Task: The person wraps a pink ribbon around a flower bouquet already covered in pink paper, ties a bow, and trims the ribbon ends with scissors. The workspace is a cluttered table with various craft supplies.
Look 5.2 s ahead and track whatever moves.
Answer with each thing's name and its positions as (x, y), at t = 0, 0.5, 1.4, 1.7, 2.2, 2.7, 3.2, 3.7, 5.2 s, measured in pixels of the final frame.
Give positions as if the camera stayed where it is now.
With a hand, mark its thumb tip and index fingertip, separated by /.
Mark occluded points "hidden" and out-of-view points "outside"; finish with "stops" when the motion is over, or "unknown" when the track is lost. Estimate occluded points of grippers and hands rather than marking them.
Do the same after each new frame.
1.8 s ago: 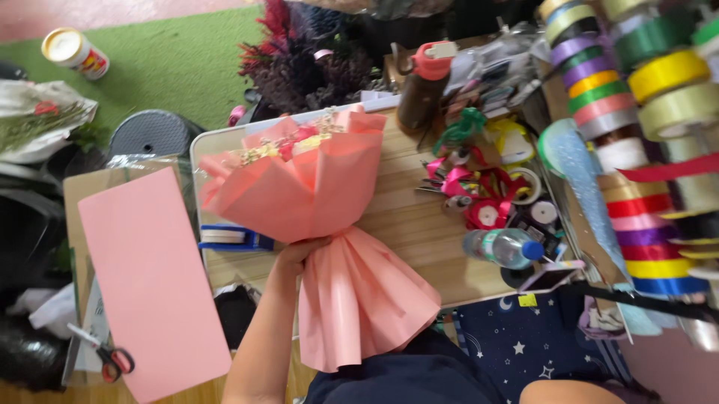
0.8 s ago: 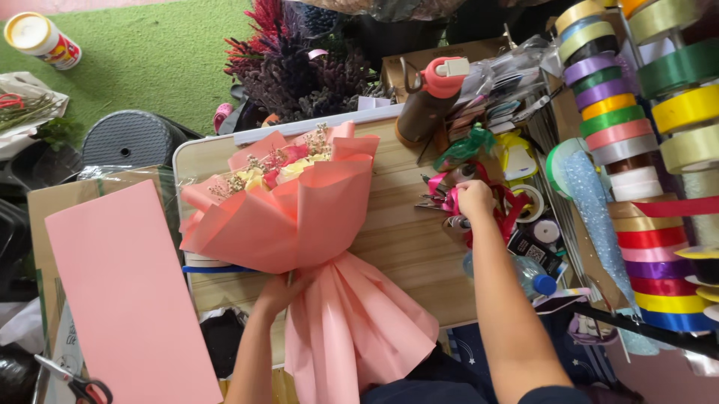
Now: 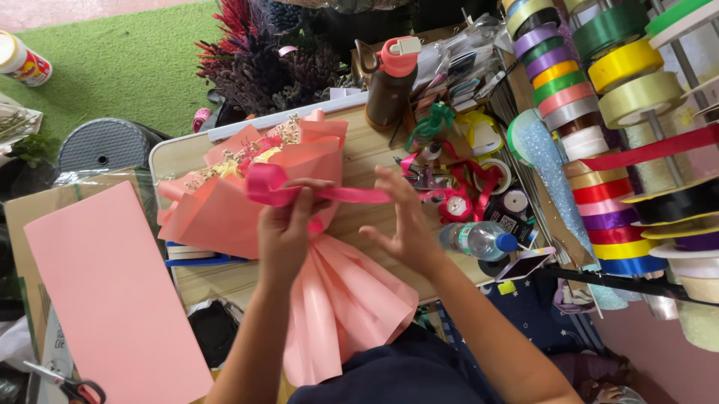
hot pink satin ribbon: (320, 194) (256, 236) (287, 268) (268, 287) (237, 301) (268, 313) (269, 318) (281, 312) (380, 367)
left hand: (306, 189)/(322, 186) outside (303, 273)/(256, 236) (228, 321)/(231, 311) (167, 339)/(176, 330) (170, 393)/(174, 394) outside outside (331, 395)/outside
right hand: (357, 229)/(373, 182) (400, 173)/(380, 157) (297, 253)/(291, 250) (326, 242)/(321, 241) (313, 267)/(303, 260) (364, 234)/(354, 231) (403, 212)/(403, 214) (420, 213)/(419, 214) (450, 333)/(446, 335)

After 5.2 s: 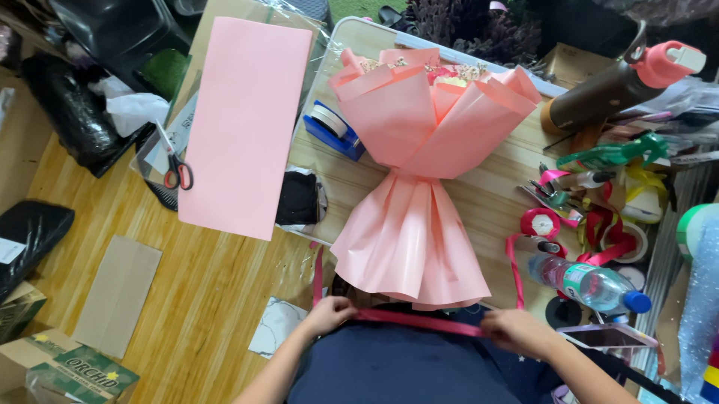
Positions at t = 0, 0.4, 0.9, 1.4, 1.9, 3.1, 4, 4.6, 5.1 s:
hot pink satin ribbon: (416, 321) (510, 244) (320, 245) (351, 182) (342, 177) (371, 180) (361, 170) (462, 179) (415, 181)
left hand: (357, 312)/(351, 318) (335, 260)/(333, 266) (312, 241)/(310, 241) (313, 167)/(311, 171) (290, 163)/(287, 165) (341, 147)/(344, 153) (328, 158)/(326, 161) (357, 154)/(360, 162) (417, 176)/(420, 176)
right hand: (495, 340)/(490, 338) (476, 283)/(473, 273) (468, 240)/(469, 228) (467, 198)/(474, 191) (465, 210)/(460, 203) (495, 168)/(493, 165) (506, 163)/(503, 163) (491, 186)/(493, 177) (457, 187)/(474, 185)

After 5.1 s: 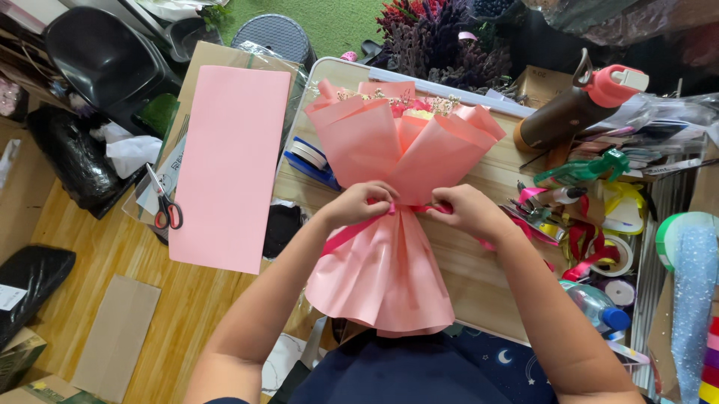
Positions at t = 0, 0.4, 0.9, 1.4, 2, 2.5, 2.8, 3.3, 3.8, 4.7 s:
hot pink satin ribbon: (388, 211) (407, 212) (404, 225) (398, 214) (401, 215) (423, 209) (429, 205) (401, 213) (404, 216) (398, 228)
left hand: (389, 206)/(393, 206) (394, 209)/(404, 209) (398, 207)/(400, 203) (394, 215)/(394, 210) (396, 206)/(399, 203) (385, 204)/(385, 203) (374, 206)/(375, 205) (384, 207)/(387, 204) (372, 212)/(374, 206) (350, 224)/(356, 207)
right hand: (429, 214)/(445, 211) (431, 216)/(436, 214) (415, 204)/(410, 203) (400, 211)/(390, 196) (412, 206)/(406, 197) (508, 196)/(513, 191) unknown

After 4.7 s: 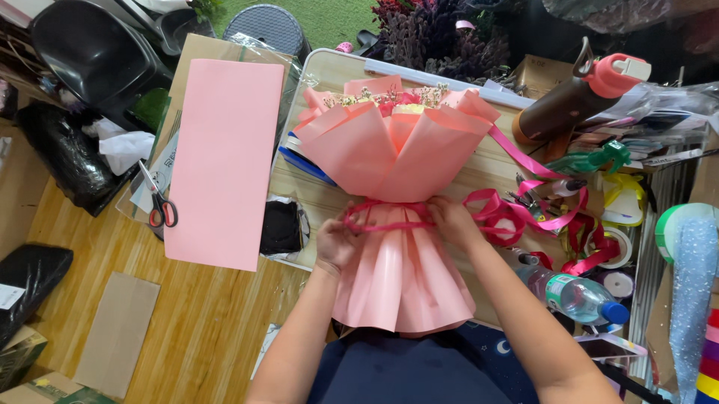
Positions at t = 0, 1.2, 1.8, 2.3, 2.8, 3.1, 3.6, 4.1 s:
left hand: (345, 220)/(351, 201) (274, 213)/(274, 214) (356, 202)/(354, 208) (352, 205)/(347, 200) (369, 205)/(360, 201) (368, 202)/(357, 199) (357, 203)/(350, 199) (372, 205)/(353, 200)
right hand: (430, 209)/(427, 200) (440, 205)/(443, 207) (438, 209)/(438, 207) (437, 209)/(443, 213) (429, 212)/(429, 209) (433, 214)/(436, 206) (437, 206)/(436, 204) (434, 205)/(431, 209)

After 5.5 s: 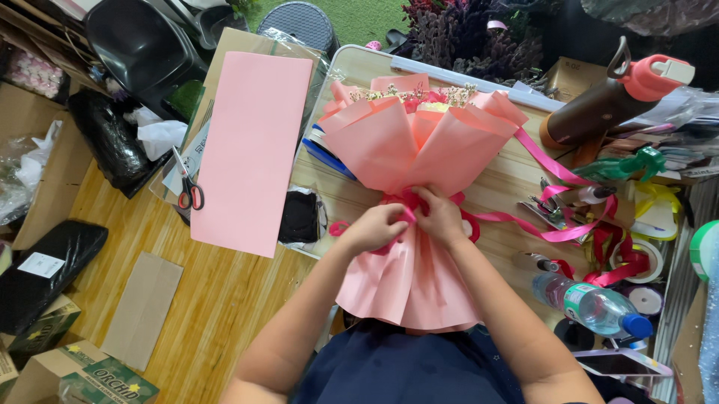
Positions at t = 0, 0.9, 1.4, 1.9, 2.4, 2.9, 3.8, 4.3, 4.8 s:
hot pink satin ribbon: (409, 209) (429, 233) (427, 219) (432, 220) (428, 205) (429, 212) (428, 204) stops
left hand: (408, 226)/(411, 222) (401, 393)/(440, 351) (412, 212)/(413, 184) (412, 205)/(413, 197) (410, 206)/(410, 202) (411, 206)/(410, 202) (418, 200)/(412, 204) (418, 201)/(412, 204) (411, 209)/(403, 206)
right hand: (413, 211)/(410, 189) (418, 203)/(413, 198) (416, 204)/(411, 198) (417, 204)/(409, 200) (443, 189)/(431, 207) (412, 204)/(419, 196) (414, 198)/(419, 203) (420, 208)/(421, 201) (461, 189)/(452, 186)

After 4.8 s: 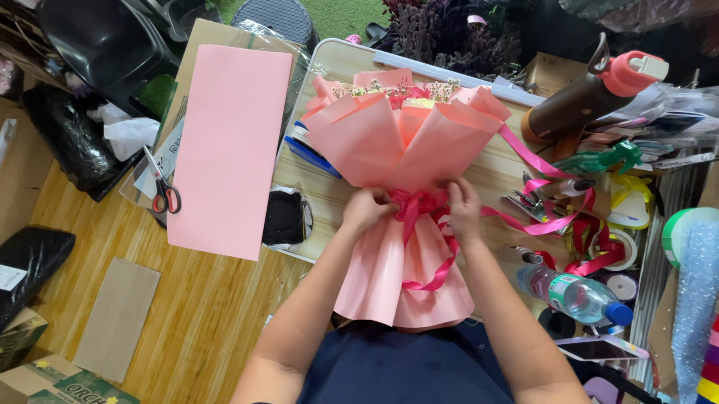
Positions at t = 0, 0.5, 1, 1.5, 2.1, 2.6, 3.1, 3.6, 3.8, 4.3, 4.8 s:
left hand: (399, 208)/(391, 204) (398, 208)/(392, 206) (363, 198)/(362, 199) (346, 194)/(345, 197) (351, 193)/(342, 194) (405, 207)/(401, 206) (396, 205)/(399, 205) stops
right hand: (448, 186)/(440, 183) (396, 200)/(399, 202) (422, 199)/(423, 202) (436, 202)/(436, 206) (427, 205)/(447, 198) (402, 235)/(403, 214) (432, 207)/(441, 193) (442, 217)/(441, 211) (446, 209)/(447, 204) (443, 199)/(444, 196) (452, 197)/(450, 193)

